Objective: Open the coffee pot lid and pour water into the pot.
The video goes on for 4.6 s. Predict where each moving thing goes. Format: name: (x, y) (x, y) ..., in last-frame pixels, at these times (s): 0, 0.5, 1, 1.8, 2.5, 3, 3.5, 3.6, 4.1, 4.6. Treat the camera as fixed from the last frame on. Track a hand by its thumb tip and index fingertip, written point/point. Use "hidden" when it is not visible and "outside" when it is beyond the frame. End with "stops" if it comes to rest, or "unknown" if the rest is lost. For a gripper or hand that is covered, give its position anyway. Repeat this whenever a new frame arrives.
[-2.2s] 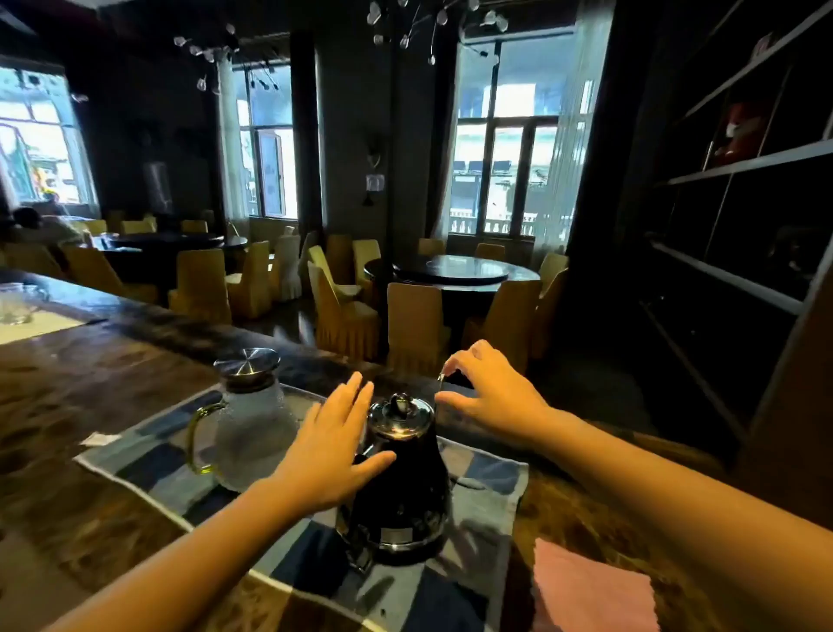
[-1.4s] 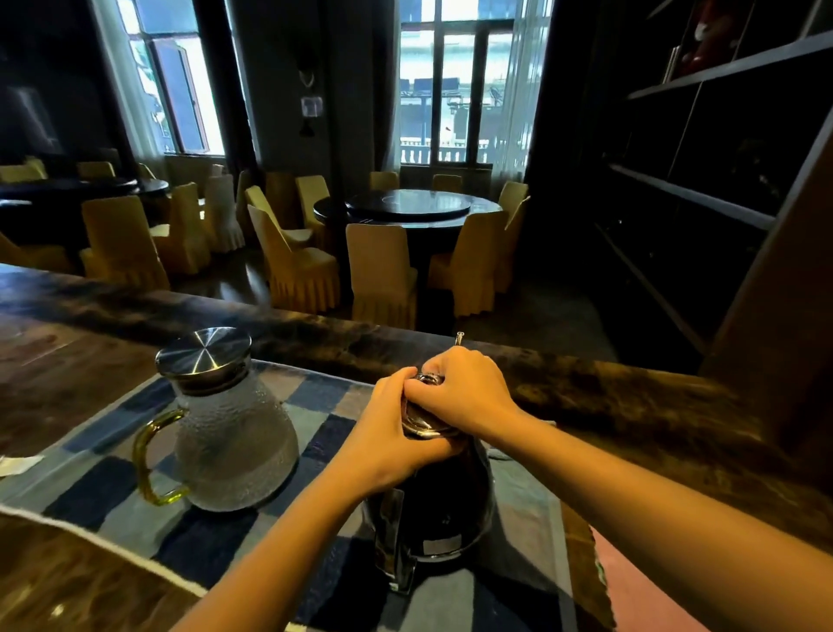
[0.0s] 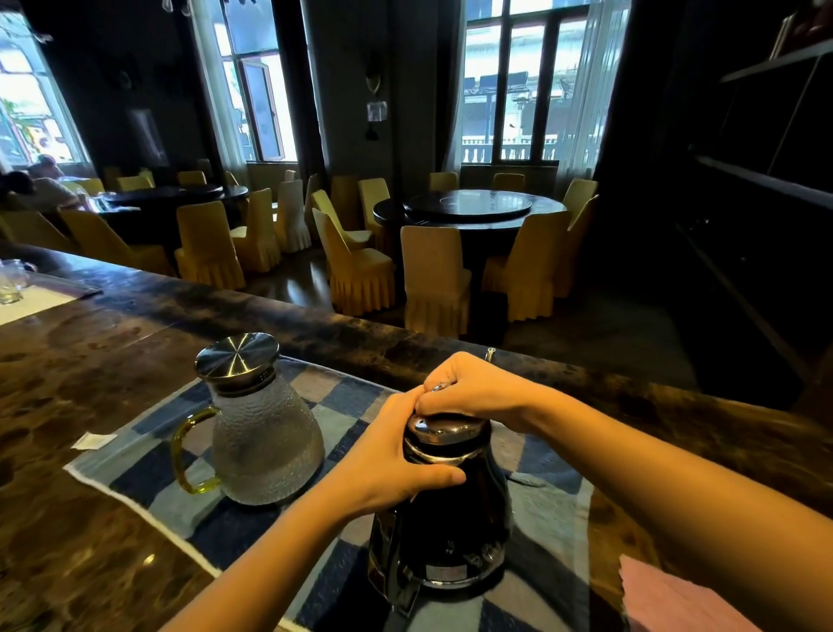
shiny metal coffee pot lid: (446, 422) (520, 379) (632, 479) (642, 493) stops
textured glass pitcher with yellow handle and steel cap: (259, 425) (259, 425) (259, 425) (259, 425) (259, 425) (252, 423) (260, 422) (255, 423) (268, 442) (266, 375)
left hand: (463, 472)/(443, 386) (458, 471)/(430, 379) (458, 469)/(430, 381) (422, 417)/(406, 384) (168, 430)/(146, 372) (219, 429)/(257, 385) (242, 432)/(261, 398) (232, 436)/(254, 397) (246, 485)/(241, 429) (236, 425)/(237, 355)
right hand: (412, 406)/(432, 417) (497, 356)/(498, 374) (613, 446)/(636, 483) (535, 379)/(531, 385) (243, 452)/(285, 397) (192, 423)/(191, 448) (207, 412)/(176, 434) (214, 412)/(183, 433) (262, 426)/(249, 457) (271, 332)/(279, 377)

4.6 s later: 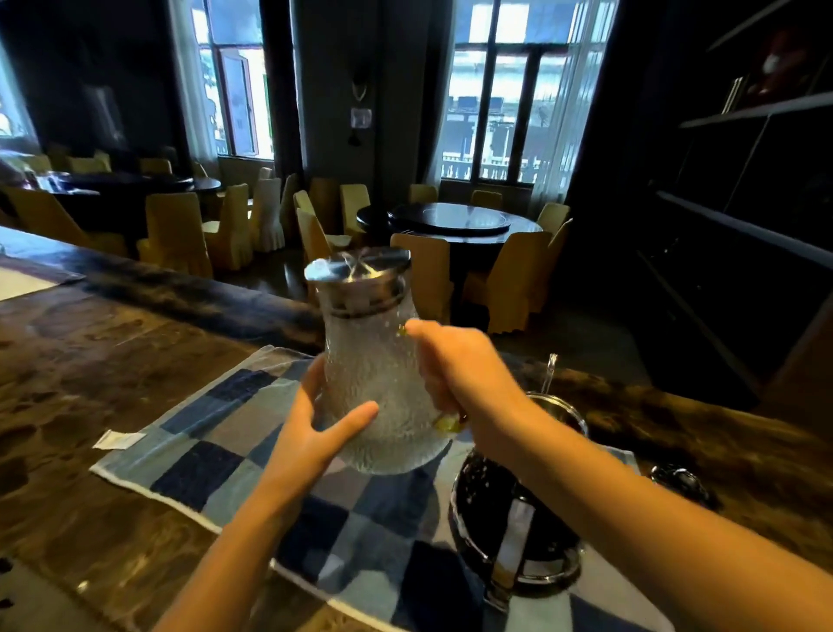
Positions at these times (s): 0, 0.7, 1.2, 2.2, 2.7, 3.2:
textured glass pitcher with yellow handle and steel cap: (377, 369) (670, 341) (706, 408) (674, 408) (663, 405) (650, 401)
left hand: (379, 416)/(338, 348) (699, 357)/(668, 395) (745, 417)/(695, 448) (681, 401)/(693, 432) unknown
right hand: (401, 325)/(431, 368) (665, 214)/(728, 250) (667, 328)/(688, 327) (579, 336)/(632, 328) (556, 342)/(607, 331) (549, 348)/(612, 333)

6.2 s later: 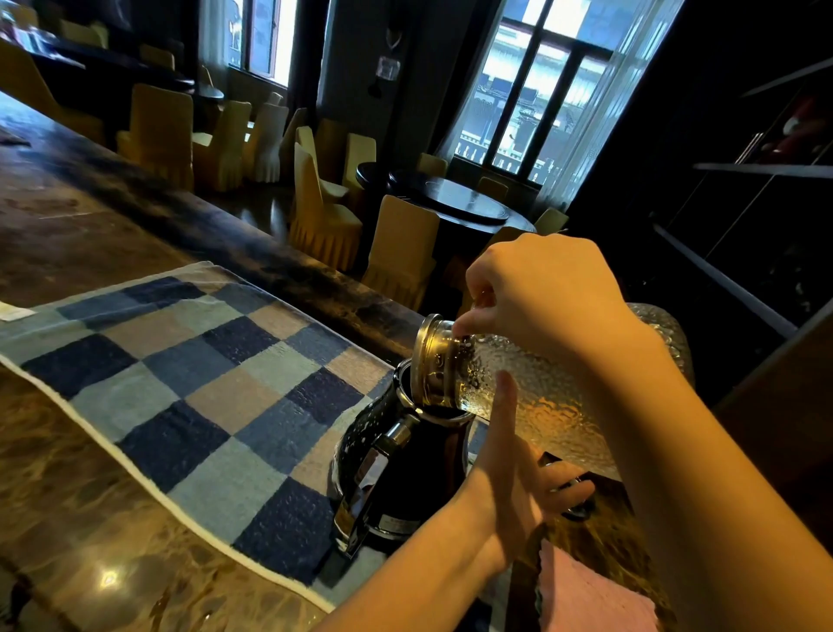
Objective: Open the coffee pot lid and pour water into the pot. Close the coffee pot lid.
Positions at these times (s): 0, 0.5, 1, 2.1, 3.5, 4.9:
shiny metal coffee pot lid: (577, 500) (577, 500) (577, 500) (577, 500) (577, 500) (563, 487)
textured glass pitcher with yellow handle and steel cap: (544, 387) (543, 405) (567, 433) (265, 334) (257, 343) (257, 343)
left hand: (517, 379)/(564, 437) (527, 390)/(574, 423) (544, 451)/(531, 454) (241, 354)/(261, 302) (208, 341)/(237, 311) (437, 435)/(418, 342)
right hand: (435, 319)/(489, 300) (460, 313)/(517, 312) (575, 322)/(608, 365) (257, 309)/(225, 347) (181, 370)/(212, 337) (564, 488)/(580, 486)

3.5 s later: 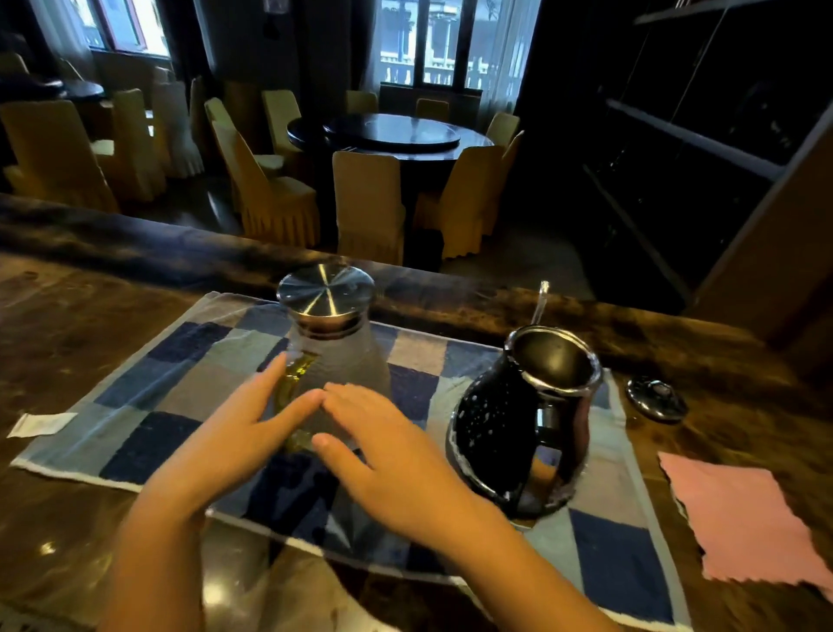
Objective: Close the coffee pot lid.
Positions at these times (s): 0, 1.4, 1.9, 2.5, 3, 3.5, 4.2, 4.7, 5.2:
shiny metal coffee pot lid: (656, 399) (650, 397) (598, 313) (536, 361) (530, 364) (521, 362) (544, 358) stops
left hand: (324, 396)/(320, 348) (574, 404)/(514, 317) (584, 405)/(574, 345) (567, 401)/(526, 332) (561, 398)/(528, 334) (562, 399)/(525, 338) (560, 396)/(508, 330) (562, 395)/(510, 332) (564, 397)/(517, 336)
right hand: (310, 435)/(310, 386) (659, 400)/(672, 393) (600, 290)/(630, 318) (521, 334)/(559, 344) (516, 327)/(565, 347) (519, 327)/(518, 315) (556, 332)/(529, 332) (553, 352)/(552, 337) (555, 347)/(550, 336)

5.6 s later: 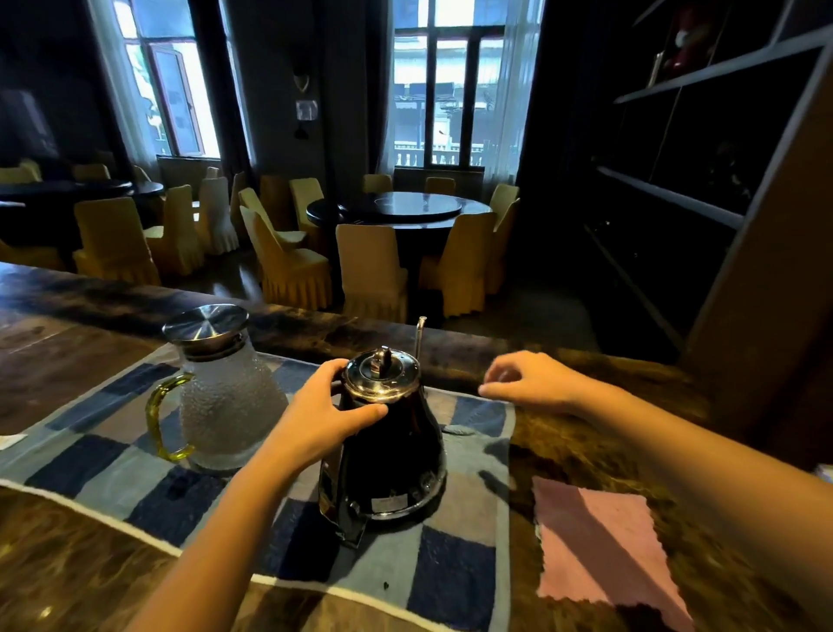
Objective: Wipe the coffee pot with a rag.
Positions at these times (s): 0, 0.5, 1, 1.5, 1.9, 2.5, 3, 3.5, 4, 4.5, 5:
pink and green rag: (603, 547) (608, 548) (561, 407) (456, 409) (443, 358) (445, 390) (467, 388) (441, 387) (442, 377) (440, 378) (425, 372)
left hand: (386, 408)/(363, 358) (430, 392)/(406, 330) (406, 406)/(419, 350) (413, 407)/(419, 355) (399, 421)/(413, 357) (394, 419)/(417, 349) (389, 418)/(414, 348) (387, 418)/(411, 351) (386, 419)/(413, 348) (385, 418)/(412, 349) (388, 418)/(417, 357)
right hand: (473, 391)/(481, 388) (565, 524)/(571, 494) (539, 378)/(541, 371) (436, 386)/(429, 392) (419, 360)/(404, 346) (423, 413)/(420, 392) (436, 385)/(409, 397) (432, 375)/(407, 372) (432, 387)/(430, 362) (427, 385)/(405, 382) (422, 357)/(412, 339)

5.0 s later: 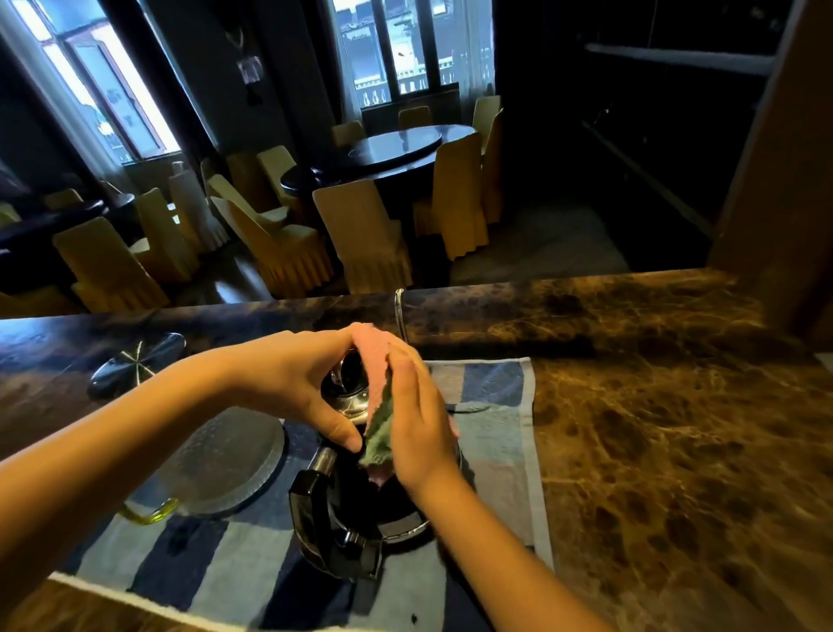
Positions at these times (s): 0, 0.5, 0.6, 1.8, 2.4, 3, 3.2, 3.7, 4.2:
pink and green rag: (377, 401) (409, 412) (411, 418) (453, 462) (440, 453) (424, 429) (462, 433) (435, 444) (432, 466)
left hand: (364, 445)/(391, 350) (362, 446)/(385, 340) (361, 446)/(384, 341) (362, 445)/(382, 337) (364, 443)/(383, 340) (366, 437)/(382, 339) stops
right hand: (394, 353)/(382, 329) (391, 389)/(394, 356) (418, 390)/(396, 374) (423, 435)/(416, 397) (388, 433)/(408, 369) (370, 411)/(392, 351) (447, 391)/(420, 388) (432, 402)/(424, 368) (435, 404)/(440, 383)

